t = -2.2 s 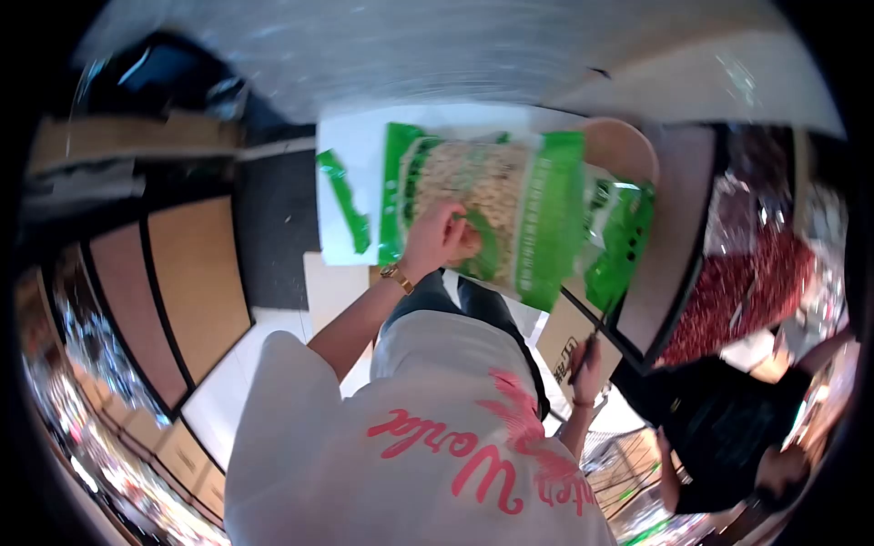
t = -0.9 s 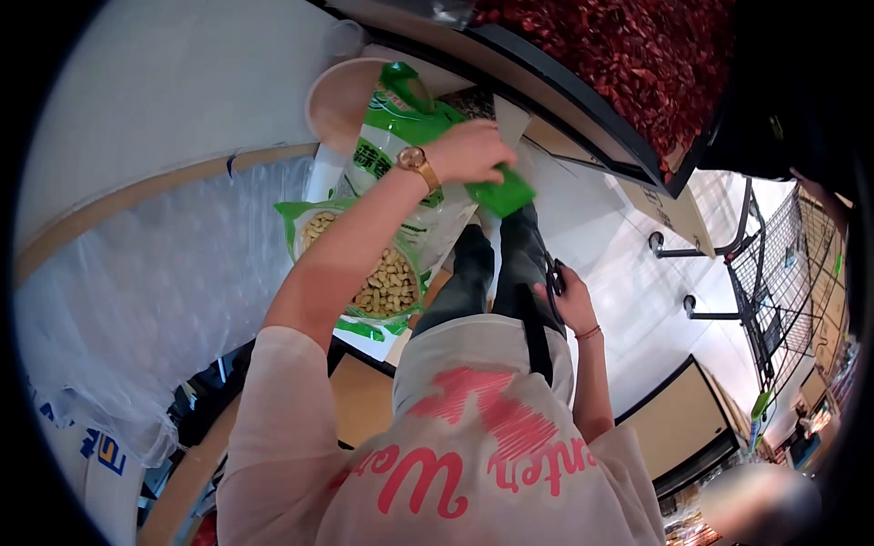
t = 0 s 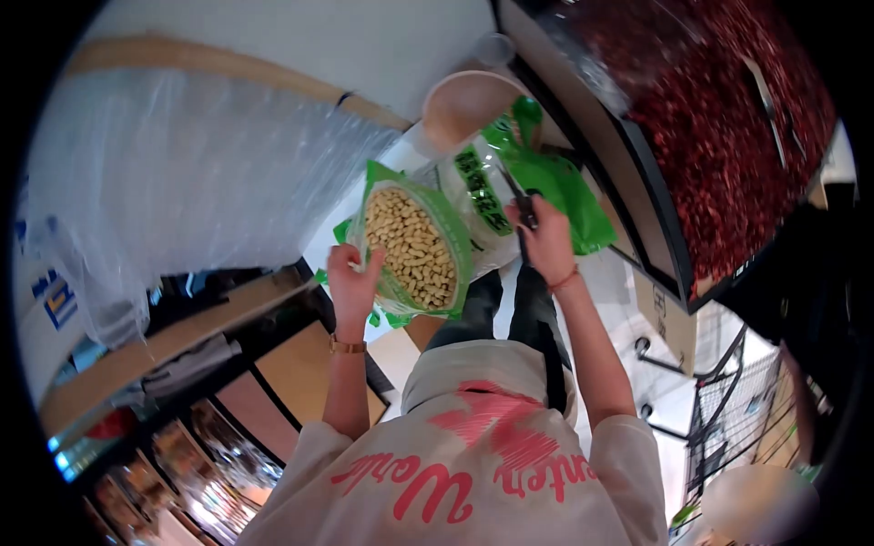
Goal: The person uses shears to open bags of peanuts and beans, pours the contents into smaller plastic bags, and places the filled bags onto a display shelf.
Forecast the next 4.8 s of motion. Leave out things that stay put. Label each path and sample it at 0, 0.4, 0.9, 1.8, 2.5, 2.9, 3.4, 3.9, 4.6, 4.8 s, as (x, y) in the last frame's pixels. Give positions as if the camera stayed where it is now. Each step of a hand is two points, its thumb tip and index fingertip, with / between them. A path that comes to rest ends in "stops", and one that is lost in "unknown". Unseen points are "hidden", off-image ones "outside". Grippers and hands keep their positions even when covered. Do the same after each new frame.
black-handled shears: (522, 202) (453, 206) (295, 210) (237, 213) (555, 162) (553, 180) (515, 222) (542, 324) (495, 299) (486, 340)
green and clear bag of peanuts: (410, 248) (401, 255) (335, 249) (306, 211) (316, 205) stops
green and clear bag of peanuts: (498, 191) (498, 191) (498, 191) (498, 191) (490, 203) (505, 202) (496, 220) (485, 324) (402, 312) (411, 294)
left hand: (378, 251)/(357, 261) (365, 275)/(365, 290) (267, 305)/(286, 319) (258, 236)/(280, 237) (354, 250)/(366, 245) (410, 224)/(428, 231) (392, 245)/(418, 244) (383, 316)/(405, 320) (366, 341)/(378, 355) (407, 326)/(417, 339)
right hand: (507, 211)/(527, 210) (444, 225)/(450, 214) (302, 230)/(306, 218) (246, 200)/(242, 200) (548, 173)/(563, 162) (540, 187)/(554, 186) (500, 229)/(517, 233) (524, 324)/(537, 329) (475, 305)/(481, 297) (472, 347)/(476, 331)

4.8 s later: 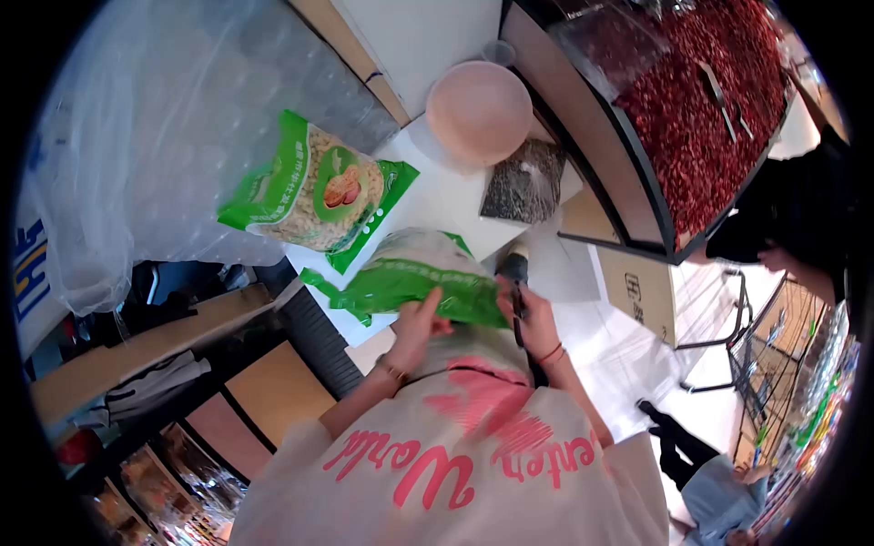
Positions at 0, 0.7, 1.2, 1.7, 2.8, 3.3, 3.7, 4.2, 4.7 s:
black-handled shears: (516, 295) (533, 273) (477, 256) (475, 256) (473, 170) (547, 178) (581, 164) (550, 89) (504, 74)
green and clear bag of peanuts: (414, 280) (451, 261) (414, 281) (425, 278) (404, 274) (401, 277) (400, 275) (381, 277) (374, 272)
small clear bag of dark seeds: (524, 182) (524, 182) (524, 182) (524, 182) (524, 182) (519, 182) (528, 191) (486, 114) (473, 106)
left hand: (436, 288)/(444, 305) (415, 271)/(413, 242) (368, 318)/(361, 314) (396, 302)/(400, 274) (358, 331)/(367, 301) (358, 328)/(369, 296) (361, 321)/(368, 294) (360, 314)/(363, 293) (363, 311)/(364, 291)
right hand: (504, 304)/(505, 288) (536, 280)/(534, 263) (497, 268)/(487, 253) (483, 265)/(467, 247) (477, 182)/(483, 168) (540, 179)/(547, 177) (558, 162)/(561, 162) (528, 88)/(533, 88) (489, 80)/(489, 82)

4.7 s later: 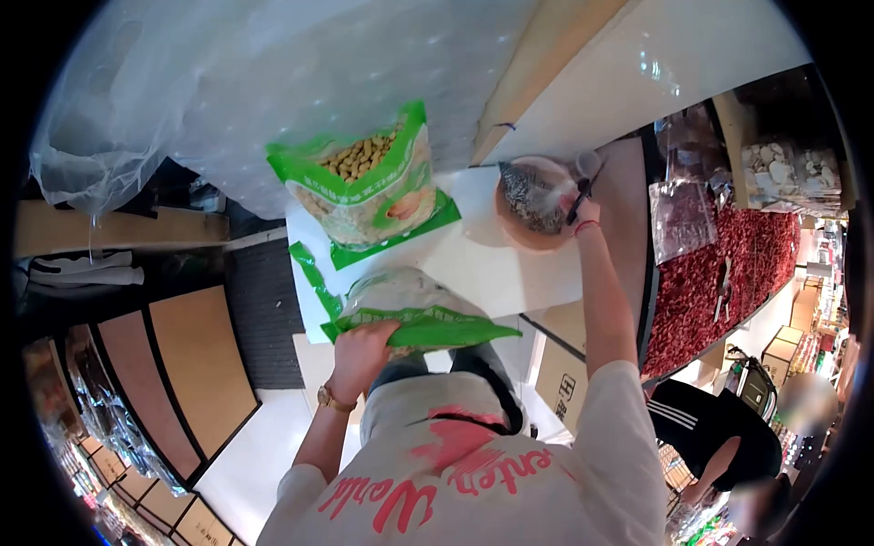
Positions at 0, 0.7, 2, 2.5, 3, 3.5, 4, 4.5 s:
black-handled shears: (584, 191) (529, 322) (566, 294) (598, 320) (592, 308) (575, 300) stops
green and clear bag of peanuts: (410, 314) (423, 326) (499, 337) (521, 345) (522, 341) (539, 345) (546, 346) (546, 346)
left hand: (381, 346)/(391, 327) (360, 353)/(358, 328) (527, 331)/(539, 296) (566, 298)/(558, 290) (567, 289)/(557, 285) (575, 297)/(569, 289) (577, 300)/(573, 295) (577, 301)/(573, 296)
right hand: (570, 189)/(568, 189) (505, 321)/(508, 320) (556, 292)/(551, 285) (595, 334)/(605, 326) (586, 340)/(602, 306) (578, 334)/(585, 293) (579, 323)/(589, 287) (579, 321)/(590, 288)

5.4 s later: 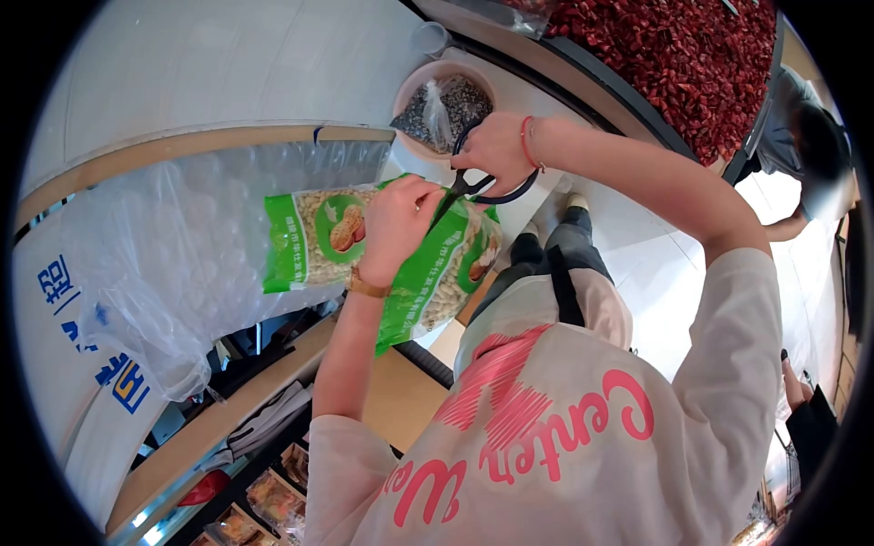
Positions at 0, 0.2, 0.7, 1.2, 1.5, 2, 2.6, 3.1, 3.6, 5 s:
black-handled shears: (455, 191) (454, 192) (465, 182) (460, 185) (456, 191) (447, 196) (440, 199) (445, 202) (452, 192) (422, 223)
green and clear bag of peanuts: (440, 269) (438, 269) (437, 270) (440, 270) (440, 269) (439, 270) (438, 265) (438, 267) (471, 248) (433, 269)
left hand: (439, 190)/(434, 188) (435, 192)/(431, 189) (432, 198)/(424, 193) (437, 198)/(429, 192) (437, 200)/(430, 195) (435, 197)/(428, 192) (423, 196)/(417, 193) (426, 203)/(421, 203) (411, 229)/(404, 213) (404, 224)/(399, 223)
right hand: (485, 201)/(471, 160) (484, 202)/(479, 162) (496, 194)/(480, 153) (495, 196)/(477, 153) (487, 203)/(473, 164) (471, 204)/(453, 164) (471, 204)/(460, 165) (461, 213)/(456, 180) (459, 220)/(436, 180) (447, 217)/(431, 185)

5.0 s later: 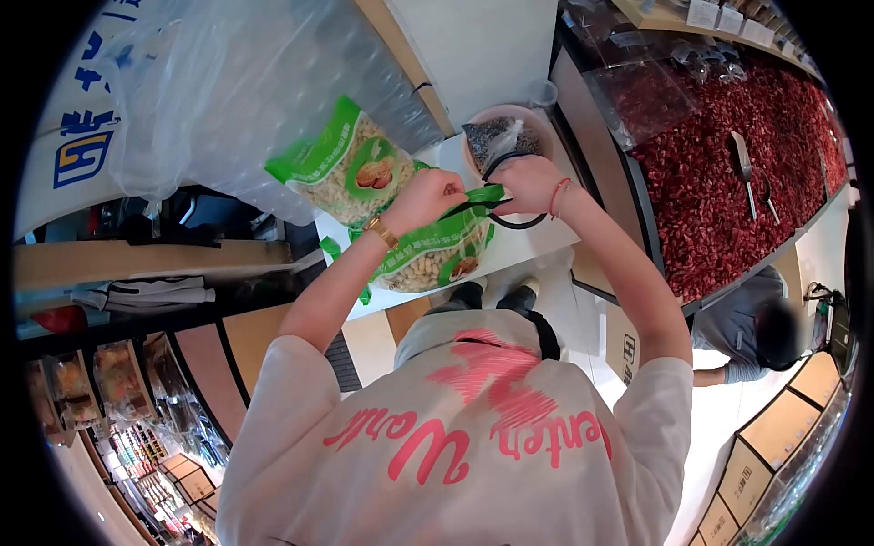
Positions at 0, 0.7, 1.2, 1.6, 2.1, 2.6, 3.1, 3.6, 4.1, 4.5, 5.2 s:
black-handled shears: (474, 205) (473, 204) (457, 209) (425, 204) (467, 185) (477, 203) (435, 200) (451, 186) (492, 226) (511, 224) (476, 224)
green and clear bag of peanuts: (434, 248) (431, 247) (425, 250) (415, 240) (419, 235) (428, 236) (432, 245) (429, 240) (425, 222) (437, 221) (433, 220)
left hand: (463, 196)/(457, 193) (464, 196)/(459, 192) (460, 193)/(456, 192) (424, 144)/(420, 148) (360, 147)/(352, 135) (448, 183)/(432, 182) (448, 182)/(434, 186) (422, 190)/(423, 189) (419, 152)/(414, 146) (417, 204)/(406, 192) (338, 159)/(338, 159)
right hand: (498, 213)/(499, 185) (501, 213)/(505, 188) (470, 212)/(474, 188) (445, 215)/(446, 185) (491, 193)/(487, 164) (488, 213)/(482, 186) (452, 211)/(456, 200) (447, 192)/(458, 190) (490, 222)/(495, 210) (492, 229)/(505, 228) (469, 236)/(480, 230)

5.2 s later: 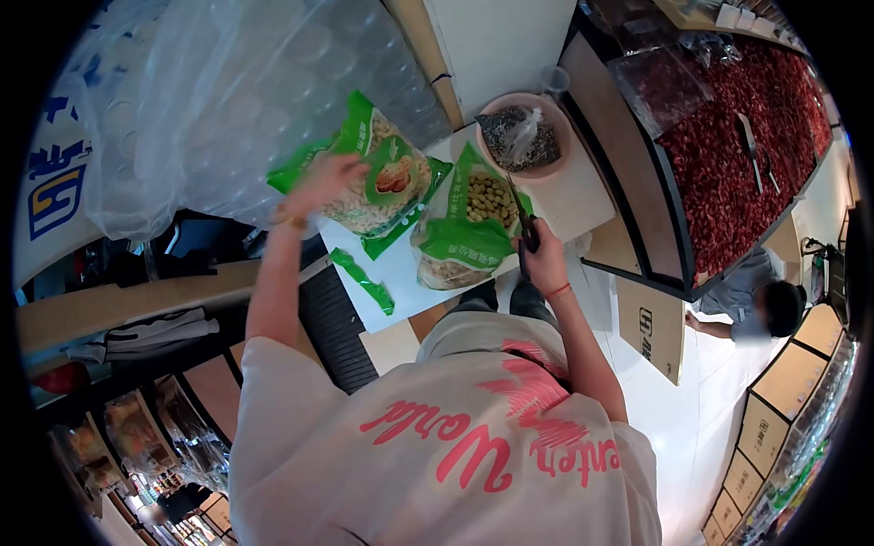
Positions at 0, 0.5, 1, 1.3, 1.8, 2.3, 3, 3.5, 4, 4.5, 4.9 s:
black-handled shears: (524, 222) (511, 227) (521, 249) (545, 177) (488, 132) (406, 177) (460, 149) (428, 162) (403, 169) (399, 171) (359, 196)
green and clear bag of peanuts: (471, 221) (467, 215) (475, 235) (472, 232) (420, 205) (430, 187) (411, 198) (421, 200) (413, 202) (417, 218) (405, 219)
left hand: (365, 164)/(362, 164) (440, 192)/(421, 195) (443, 251)/(422, 250) (427, 247)/(414, 252) (360, 209)/(355, 223) (384, 186)/(378, 202) (348, 194)/(348, 201) (382, 180)/(379, 183) (385, 180)/(383, 184) (392, 172)/(388, 180) (393, 179)/(399, 168)
right hand: (517, 236)/(529, 228) (494, 243)/(504, 235) (501, 260)/(516, 245) (520, 177)/(539, 173) (470, 144)/(482, 137) (403, 200)/(418, 186) (467, 174)/(484, 156) (424, 174)/(448, 166) (390, 162)/(429, 171) (371, 158)/(405, 163) (394, 175)/(415, 184)

